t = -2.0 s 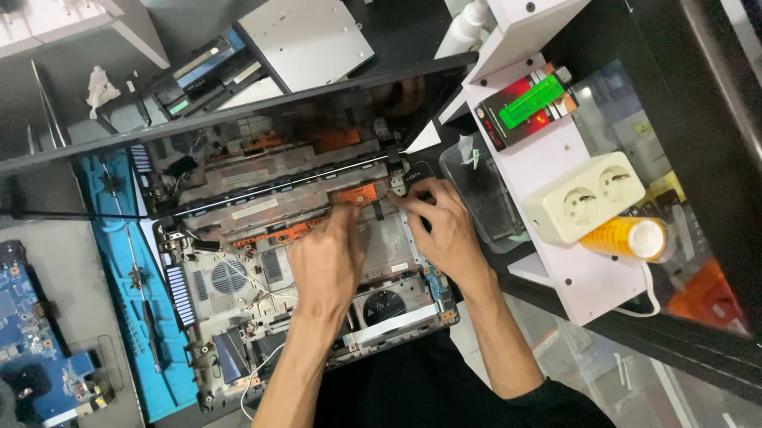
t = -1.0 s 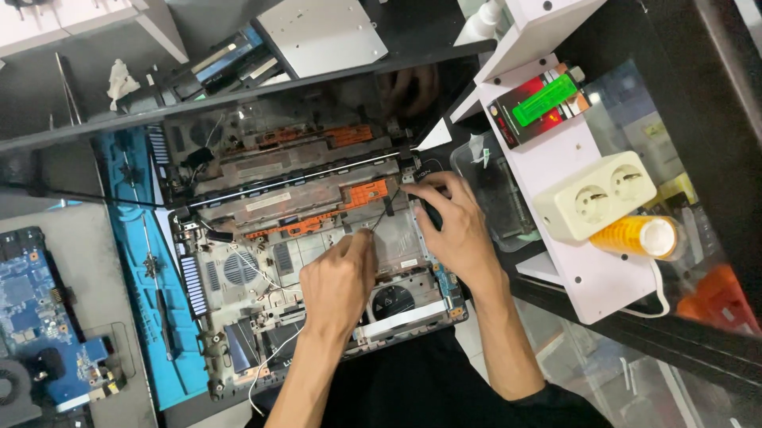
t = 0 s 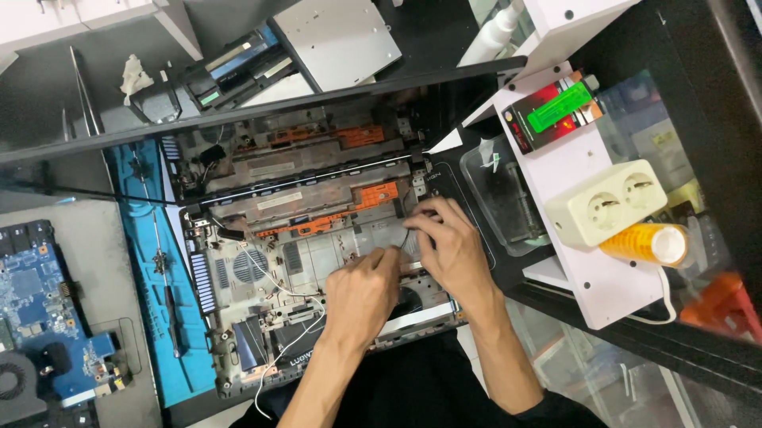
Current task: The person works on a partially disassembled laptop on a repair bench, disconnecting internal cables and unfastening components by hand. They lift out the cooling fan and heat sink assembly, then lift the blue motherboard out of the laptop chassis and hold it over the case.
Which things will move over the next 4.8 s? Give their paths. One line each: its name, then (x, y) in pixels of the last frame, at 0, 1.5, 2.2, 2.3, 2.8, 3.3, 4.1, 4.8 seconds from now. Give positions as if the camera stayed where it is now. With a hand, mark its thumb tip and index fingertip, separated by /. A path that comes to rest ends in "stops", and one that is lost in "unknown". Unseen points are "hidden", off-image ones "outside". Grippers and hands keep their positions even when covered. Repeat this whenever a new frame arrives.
thin black cable: (406, 235) (350, 221) (340, 226) (338, 228) (342, 228) (346, 228) (342, 234) (340, 236)
left hand: (388, 270)/(390, 264) (340, 240)/(335, 237) (318, 247)/(321, 244) (318, 248)/(322, 241) (330, 250)/(328, 245) (341, 264)/(339, 241) (342, 267)/(339, 260) (336, 300)/(342, 275)
right hand: (420, 230)/(408, 223) (385, 246)/(364, 221) (387, 247)/(352, 222) (386, 247)/(353, 223) (387, 251)/(347, 231) (387, 251)/(348, 233) (384, 249)/(346, 231) (376, 263)/(345, 257)

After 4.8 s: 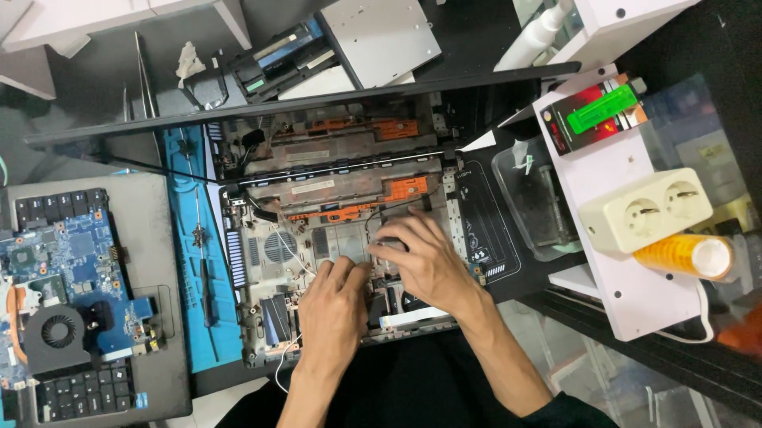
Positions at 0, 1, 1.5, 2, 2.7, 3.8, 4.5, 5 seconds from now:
white antenna cable: (305, 267) (305, 267) (305, 267) (305, 267) (305, 267) (304, 315) (311, 315) (315, 307)
left hand: (358, 291)/(366, 267) (368, 297)/(377, 272) (358, 318)/(367, 280) (366, 319)/(373, 294) (369, 335)/(376, 310) (326, 329)/(323, 313) (288, 262)/(276, 232) (236, 230)/(238, 214)
right hand: (400, 258)/(370, 249) (401, 262)/(379, 258) (402, 263)/(376, 258) (395, 263)/(375, 259) (392, 288)/(376, 282) (359, 285)/(365, 275) (355, 298)/(363, 296) (359, 294)/(366, 295)

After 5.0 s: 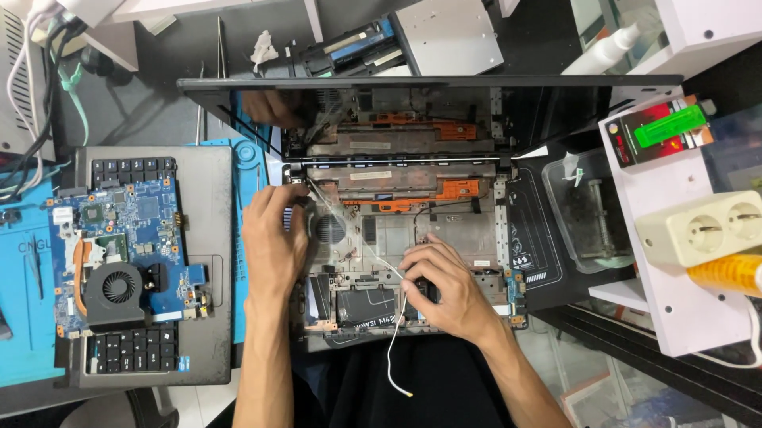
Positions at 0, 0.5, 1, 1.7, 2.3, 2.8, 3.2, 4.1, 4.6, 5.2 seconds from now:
white antenna cable: (401, 276) (399, 278) (388, 288) (405, 262) (435, 227) (432, 231) (423, 236) (419, 245) (401, 270) (403, 272)
left hand: (298, 209)/(302, 193) (281, 177)/(275, 177) (290, 190)/(291, 162) (297, 198)/(298, 180) (303, 218)/(309, 190) (326, 234)/(319, 195) (332, 237)/(322, 195) (317, 251)/(317, 221) (341, 246)/(339, 206) (331, 228)/(323, 207)
right hand: (405, 284)/(412, 285) (404, 291)/(412, 294) (392, 306)/(396, 302) (415, 276)/(414, 278) (446, 238)/(445, 240) (443, 242)/(442, 246) (436, 246)/(438, 249) (433, 253)/(432, 254) (416, 282)/(417, 286) (410, 285)/(412, 289)

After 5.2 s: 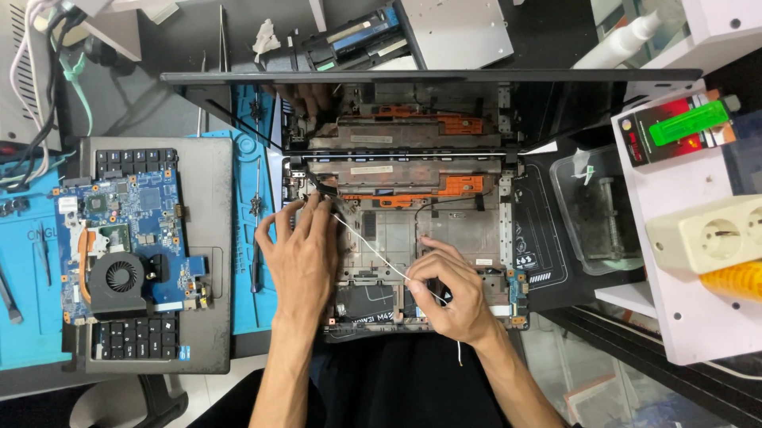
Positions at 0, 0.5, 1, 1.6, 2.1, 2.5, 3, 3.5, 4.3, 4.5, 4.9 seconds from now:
white antenna cable: (402, 273) (405, 267) (391, 229) (355, 216) (359, 219) (379, 201) (378, 214) (371, 227) (335, 240) (345, 241) (378, 232)
left hand: (333, 221)/(325, 200) (297, 217)/(307, 182) (306, 205)/(314, 179) (306, 212)/(312, 179) (303, 213)/(315, 184) (307, 214)/(317, 184) (308, 215)/(319, 189) (309, 218)/(317, 191) (303, 224)/(320, 191) (302, 228)/(322, 195) (318, 237)/(339, 199)
right hand: (412, 282)/(415, 285) (414, 275)/(417, 275) (382, 253)/(387, 205) (354, 217)/(352, 189) (368, 233)/(374, 223) (370, 187)/(372, 191) (368, 206)/(372, 209) (358, 221)/(359, 225) (343, 249)/(342, 247) (352, 248)/(351, 245) (373, 232)/(375, 233)

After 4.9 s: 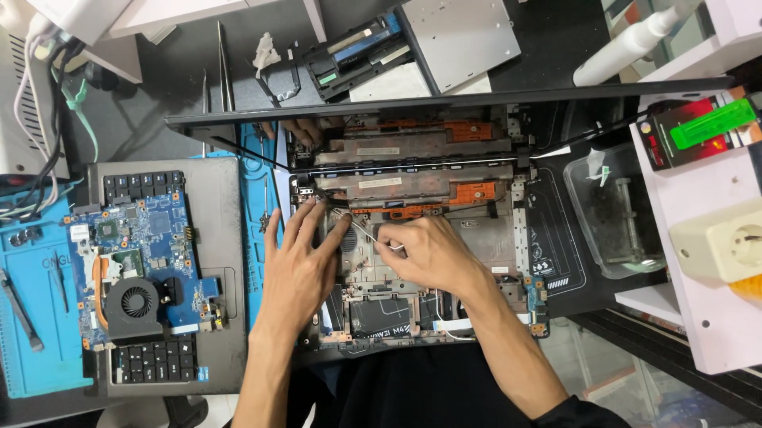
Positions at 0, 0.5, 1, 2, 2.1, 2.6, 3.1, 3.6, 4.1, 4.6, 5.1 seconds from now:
white antenna cable: (387, 246) (392, 243) (399, 236) (382, 254) (383, 254) (375, 258) (372, 263) (372, 259) (380, 269) (378, 278) (369, 290)
left hand: (327, 255)/(346, 216) (324, 260)/(345, 217) (328, 262)/(345, 217) (346, 266)/(356, 222) (347, 267)/(362, 227) (344, 267)/(364, 231) (351, 267)/(365, 233) (350, 277)/(366, 247) (337, 288)/(365, 251) (370, 288)/(369, 253) (362, 289)/(363, 272)
right hand: (382, 246)/(384, 246) (396, 245)/(393, 244) (399, 239)/(398, 238) (390, 260)/(392, 259) (390, 260)/(393, 261) (383, 264)/(386, 265) (382, 273)/(385, 274) (385, 267)/(381, 261) (387, 276)/(384, 269) (379, 285)/(378, 278) (385, 274)/(377, 266)

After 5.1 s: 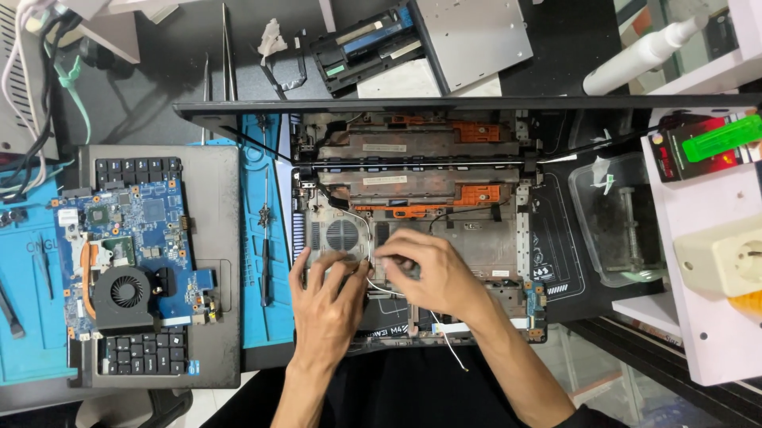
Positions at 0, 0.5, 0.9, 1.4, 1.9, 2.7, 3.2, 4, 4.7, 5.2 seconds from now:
white antenna cable: (369, 281) (363, 283) (363, 286) (367, 284) (360, 282) (364, 285) (362, 285) (364, 292) (365, 293) (358, 293)
left hand: (362, 280)/(364, 262) (360, 274)/(358, 261) (355, 276)/(359, 259) (355, 281)/(364, 257) (344, 286)/(356, 262) (345, 290)/(361, 260) (343, 294)/(361, 260) (349, 290)/(365, 259) (357, 297)/(365, 261) (359, 283)/(358, 265)

